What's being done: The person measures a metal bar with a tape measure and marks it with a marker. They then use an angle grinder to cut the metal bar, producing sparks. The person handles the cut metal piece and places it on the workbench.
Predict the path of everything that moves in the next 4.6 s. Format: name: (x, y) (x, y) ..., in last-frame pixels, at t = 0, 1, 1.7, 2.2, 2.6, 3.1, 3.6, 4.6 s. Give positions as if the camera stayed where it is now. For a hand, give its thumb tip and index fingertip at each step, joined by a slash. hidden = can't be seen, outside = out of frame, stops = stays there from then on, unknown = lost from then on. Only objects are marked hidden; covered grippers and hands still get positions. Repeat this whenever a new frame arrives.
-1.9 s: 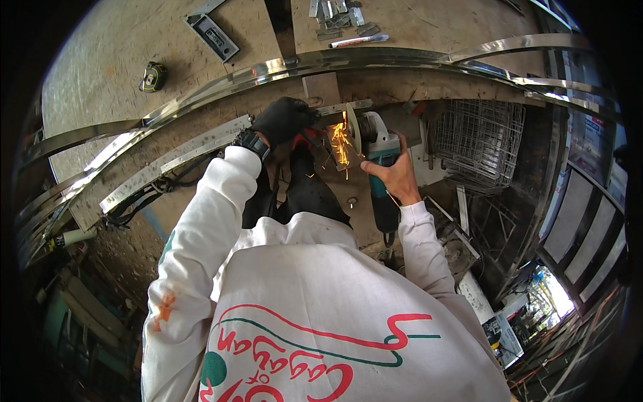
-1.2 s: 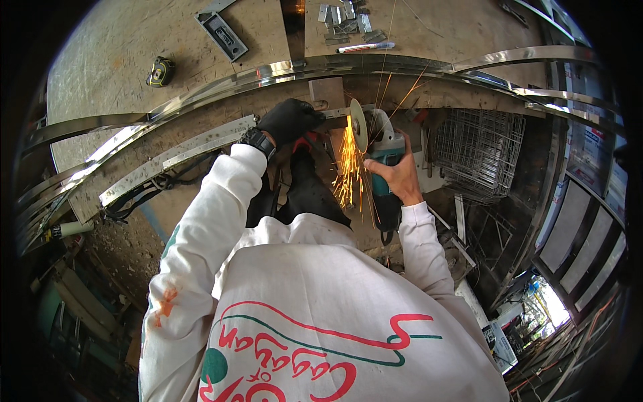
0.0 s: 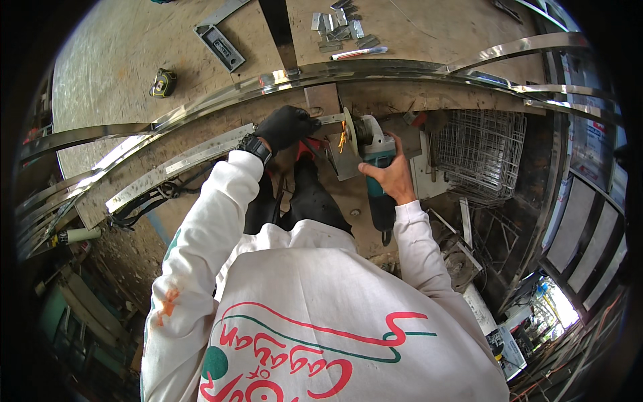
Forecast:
teal angle grinder: (378, 165) (378, 162) (383, 178) (392, 186) (396, 183) (394, 180) (396, 183) (385, 167)
long flat metal bar: (251, 129) (249, 129) (249, 130) (215, 141) (193, 148) (203, 136) stops
small cut metal piece: hidden hidden hidden hidden (286, 107) (293, 106) (284, 101) (337, 111)
left hand: (311, 127)/(305, 128) (318, 127)/(308, 128) (308, 115)/(309, 111) (273, 114)/(266, 116) (246, 128)/(246, 112) (296, 117)/(289, 101) (289, 112)/(289, 99) (329, 117)/(329, 110)
right hand: (361, 166)/(384, 133) (361, 164)/(383, 132) (369, 178)/(391, 154) (380, 186)/(403, 166) (382, 182)/(406, 163) (382, 180)/(405, 160) (382, 183)/(408, 163) (372, 167)/(402, 139)

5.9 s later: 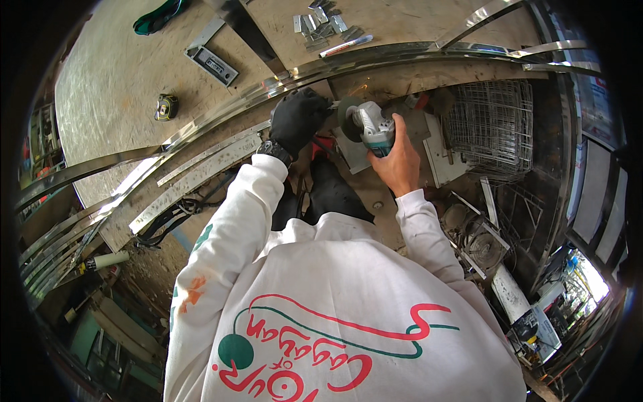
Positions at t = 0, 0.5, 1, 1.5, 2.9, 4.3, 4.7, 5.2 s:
teal angle grinder: (379, 144) (389, 154) (385, 146) (387, 157) (401, 167) (382, 153) (380, 154) (385, 165)
small cut metal piece: (334, 105) (339, 104) (340, 103) (341, 103) (336, 130) (342, 110) (342, 110) (336, 112)
left hand: (327, 111)/(326, 107) (331, 111)/(327, 105) (330, 113)/(333, 109) (330, 111)/(330, 108) (330, 132)/(327, 122) (330, 119)/(331, 113) (330, 118)/(330, 112) (323, 119)/(322, 110)
right hand: (372, 150)/(396, 114) (373, 153)/(392, 128) (368, 149)/(385, 121) (370, 159)/(391, 128) (390, 172)/(420, 144) (365, 155)/(388, 123) (363, 158)/(384, 126) (370, 170)/(393, 140)

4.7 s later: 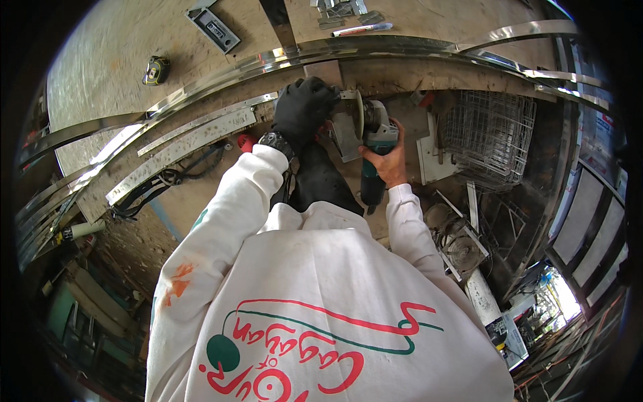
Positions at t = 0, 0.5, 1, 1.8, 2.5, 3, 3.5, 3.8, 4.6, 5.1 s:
teal angle grinder: (378, 146) (382, 159) (397, 171) (395, 157) (403, 163) (414, 169) (425, 163) (443, 149) (408, 128) (408, 135)
small cut metal piece: (348, 94) (343, 97) (347, 105) (346, 102) (343, 101) (320, 92) (325, 96) (325, 96) (322, 93) (292, 99)
left hand: (332, 101)/(334, 95) (325, 101)/(326, 91) (334, 113)/(328, 103) (333, 107)/(331, 99) (331, 107)/(330, 99) (304, 94)/(307, 87) (288, 88)/(292, 91) (415, 206)/(414, 184) (322, 108)/(315, 94) (289, 109)/(284, 102)
right hand: (360, 148)/(386, 118) (364, 161)/(393, 134) (379, 172)/(408, 149) (377, 160)/(404, 134) (409, 163)/(406, 141) (428, 161)/(401, 150) (444, 155)/(417, 138) (460, 146)/(436, 124) (394, 118)/(398, 130) (394, 131)/(401, 136)

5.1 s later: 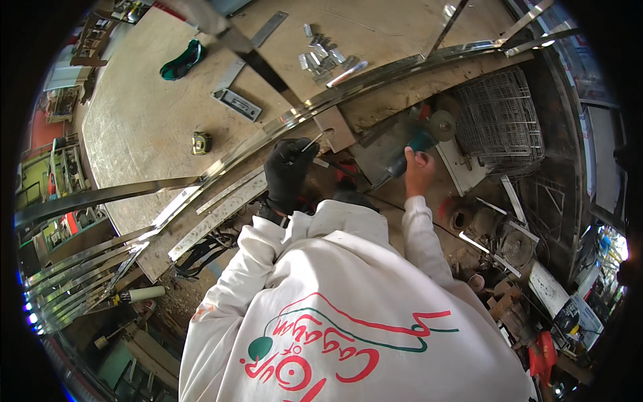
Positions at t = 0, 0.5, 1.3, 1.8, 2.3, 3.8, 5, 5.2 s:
teal angle grinder: (416, 147) (416, 147) (416, 147) (416, 147) (416, 147) (416, 147) (474, 146) (463, 139)
small cut metal piece: (312, 142) (268, 172) (250, 194) (252, 196) (255, 204) (354, 129) (344, 125) (344, 125)
left hand: (313, 150)/(308, 146) (276, 181)/(265, 167) (253, 197)/(264, 186) (257, 198)/(266, 191) (262, 205)/(272, 194) (345, 128)/(341, 123) (464, 211)/(463, 193) (461, 195)/(456, 188)
right hand: (405, 148)/(414, 151) (273, 178)/(276, 169) (265, 205)/(267, 187) (270, 209)/(271, 190) (270, 220)/(271, 189) (422, 156)/(420, 162) (512, 145)/(465, 125) (497, 134)/(455, 121)

